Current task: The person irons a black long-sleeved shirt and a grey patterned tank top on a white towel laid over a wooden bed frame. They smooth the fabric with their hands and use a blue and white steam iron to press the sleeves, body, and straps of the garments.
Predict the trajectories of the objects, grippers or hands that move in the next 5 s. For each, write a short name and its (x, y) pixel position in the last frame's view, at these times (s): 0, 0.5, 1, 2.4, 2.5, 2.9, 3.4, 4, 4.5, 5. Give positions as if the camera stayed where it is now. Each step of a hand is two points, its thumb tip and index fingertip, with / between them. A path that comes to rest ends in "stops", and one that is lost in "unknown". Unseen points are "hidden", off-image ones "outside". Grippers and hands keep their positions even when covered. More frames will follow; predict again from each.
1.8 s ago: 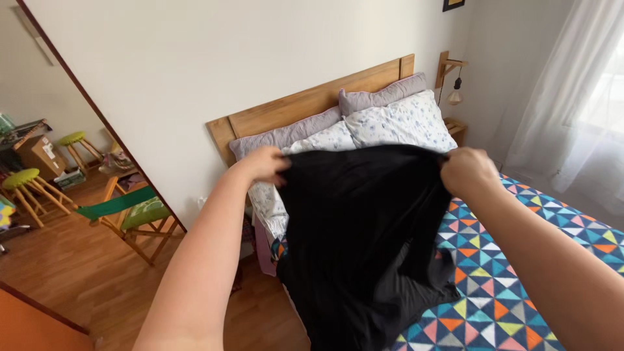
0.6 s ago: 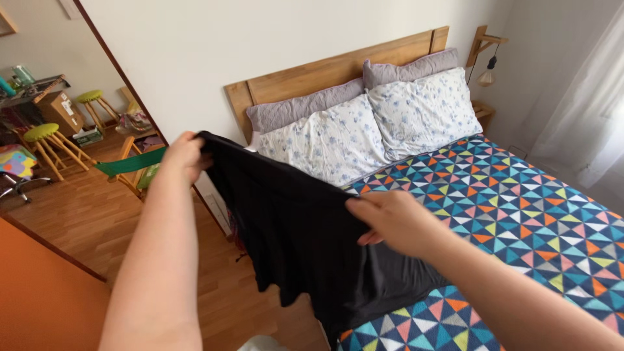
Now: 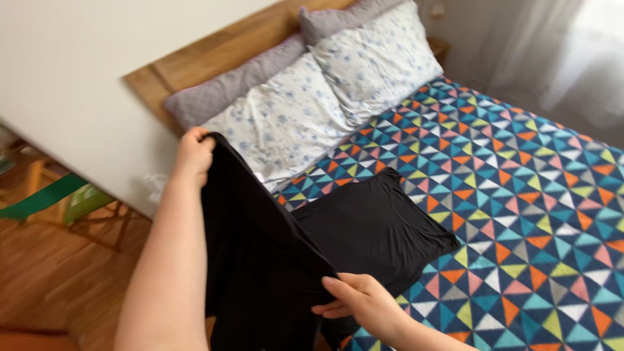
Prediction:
black long-sleeved shirt: (258, 268) (313, 258) (308, 250) (299, 221) (301, 223) (314, 215) (319, 198) (315, 208) (253, 227) (253, 227)
left hand: (215, 139)/(215, 135) (323, 170)/(320, 168) (341, 177)/(339, 176) (351, 307)/(358, 288) (336, 311)/(339, 293) (287, 294)/(286, 280) (296, 282)/(294, 280) (284, 278)/(271, 285) (275, 215)/(267, 214) (314, 126)/(325, 130)
right hand: (330, 279)/(336, 302) (400, 262)/(393, 271) (396, 265)/(390, 274) (317, 248)/(319, 228) (339, 242)/(342, 224) (319, 253)/(312, 245) (342, 247)/(341, 245) (353, 242)/(369, 222) (368, 236)/(370, 228) (421, 115)/(410, 110)

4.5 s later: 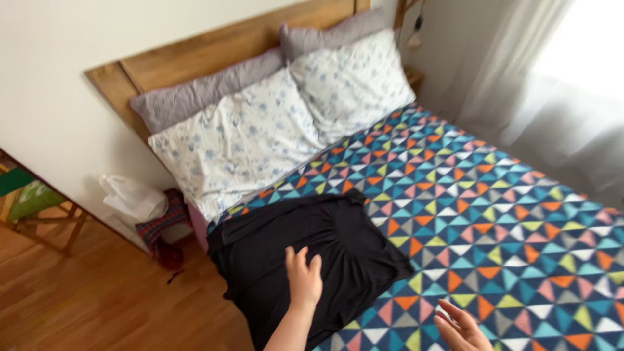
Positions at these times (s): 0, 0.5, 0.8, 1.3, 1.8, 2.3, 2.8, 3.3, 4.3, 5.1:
left hand: (317, 257)/(305, 248) (534, 318)/(520, 287) unknown
right hand: (439, 320)/(441, 302) outside unknown

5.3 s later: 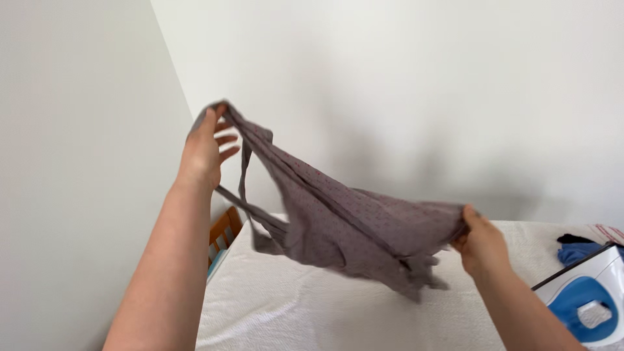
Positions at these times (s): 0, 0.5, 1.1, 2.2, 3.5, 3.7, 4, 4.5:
grey patterned tank top: (346, 229) (359, 268) (357, 278) (351, 280) (363, 197) (358, 200) (377, 211) (383, 211)
left hand: (208, 112)/(226, 109) (284, 236)/(277, 234) (276, 268)/(279, 254) (315, 273)/(311, 270) (270, 117)/(275, 119) (270, 113)/(272, 114) (277, 113)/(276, 114) (238, 132)/(241, 133)
right hand: (470, 205)/(458, 212) (404, 256)/(414, 261) (431, 279)/(423, 282) (407, 255)/(405, 258) (464, 160)/(458, 133) (469, 169)/(459, 156) (516, 130)/(509, 128) (589, 141)/(576, 132)

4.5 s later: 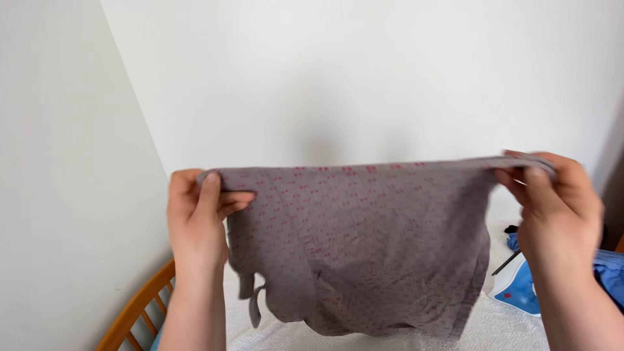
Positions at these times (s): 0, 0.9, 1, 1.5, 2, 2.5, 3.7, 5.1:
grey patterned tank top: (363, 244) (376, 187) (377, 177) (382, 328) (387, 345) (382, 334) (382, 334) (381, 345)
left hand: (210, 176)/(214, 175) (261, 148)/(262, 154) (261, 156)/(261, 161) outside outside outside (244, 330)/(233, 313) (419, 250)/(409, 242)
right hand: (537, 169)/(525, 161) (495, 135)/(488, 133) (500, 142)/(491, 137) outside outside outside outside unknown

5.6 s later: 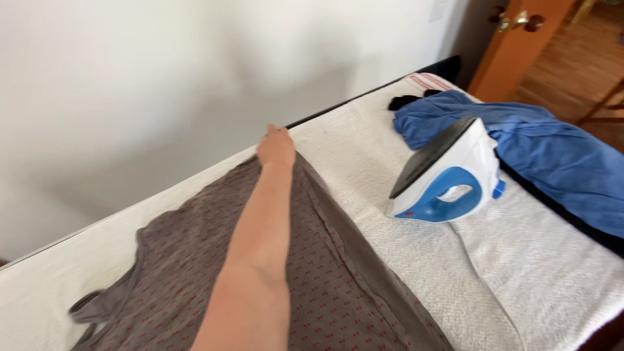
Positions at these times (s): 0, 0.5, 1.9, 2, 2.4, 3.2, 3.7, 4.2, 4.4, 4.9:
grey patterned tank top: (291, 278) (284, 271) (283, 268) (285, 268) (284, 266) (266, 268) (242, 304) (237, 308) (237, 308) (228, 311)
blue and white steam iron: (447, 180) (447, 180) (447, 180) (447, 180) (447, 180) (447, 180) (447, 180) (367, 172) (327, 243) (339, 255)
left hand: (286, 135)/(282, 130) (289, 139)/(274, 137) (305, 161)/(295, 160) (295, 148)/(285, 149) (284, 142)/(277, 144) (336, 261)/(321, 222) outside/(336, 322) outside outside outside

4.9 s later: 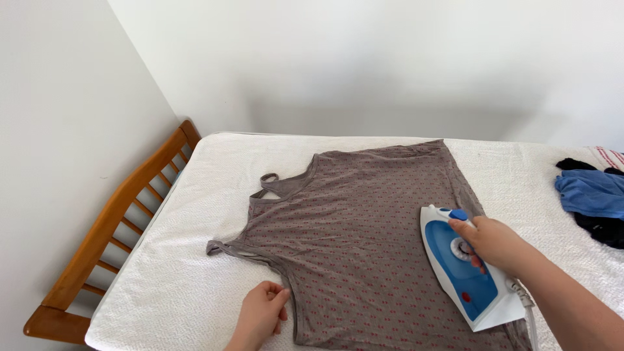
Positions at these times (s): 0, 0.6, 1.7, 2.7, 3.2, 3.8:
blue and white steam iron: (466, 265) (465, 280) (460, 299) (422, 290) (412, 279) (414, 262)
left hand: (288, 290)/(285, 296) (273, 289)/(267, 295) (317, 321)/(301, 317) (294, 309)/(289, 285) (297, 323)/(301, 284) (292, 330)/(297, 283)
right hand: (450, 222)/(466, 246) (445, 241)/(462, 259) (441, 270)/(459, 276) (394, 265)/(412, 272) (385, 265)/(407, 261) (388, 225)/(406, 237)

